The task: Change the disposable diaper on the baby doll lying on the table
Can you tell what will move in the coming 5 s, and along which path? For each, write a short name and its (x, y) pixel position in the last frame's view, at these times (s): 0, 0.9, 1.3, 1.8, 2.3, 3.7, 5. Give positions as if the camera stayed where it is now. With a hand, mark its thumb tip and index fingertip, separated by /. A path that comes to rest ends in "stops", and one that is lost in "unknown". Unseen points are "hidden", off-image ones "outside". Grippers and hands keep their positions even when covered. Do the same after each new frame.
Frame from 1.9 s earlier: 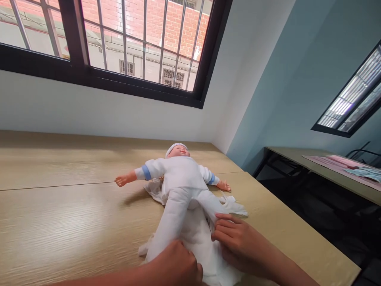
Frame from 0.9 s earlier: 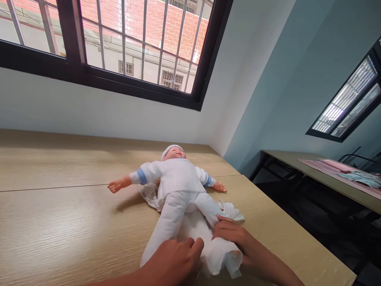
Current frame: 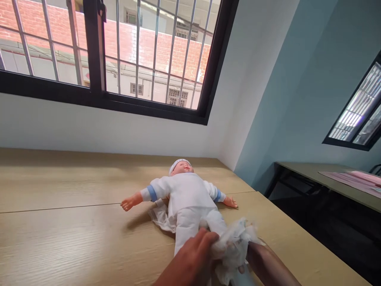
white disposable diaper with colorful waistband: (229, 246) (194, 208) (195, 208) (201, 210) (203, 210) (195, 206) (196, 211)
left hand: (206, 254)/(217, 239) (181, 197)/(178, 178) unknown
right hand: (239, 233)/(230, 249) (217, 196)/(208, 196) (217, 200)/(206, 194) (218, 198)/(212, 196) (216, 198)/(212, 200) (210, 194)/(209, 197) (201, 217)/(195, 197)

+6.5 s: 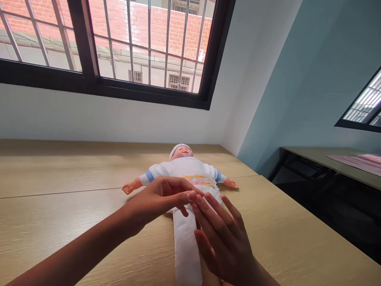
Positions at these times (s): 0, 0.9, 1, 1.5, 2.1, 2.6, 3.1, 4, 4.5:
left hand: (199, 195)/(201, 201) (204, 221)/(205, 218) (209, 220)/(208, 217) (218, 226)/(211, 230) (229, 245)/(213, 238) (209, 208)/(204, 211) (209, 209)/(205, 211) (203, 209)/(198, 213) (208, 209)/(203, 210)
right hand: (202, 229)/(191, 209) (198, 251)/(186, 233) (198, 245)/(187, 228) (194, 254)/(185, 240) outside/(194, 254) (195, 254)/(191, 223) (202, 255)/(190, 230) (193, 242)/(189, 221) (202, 247)/(190, 226)

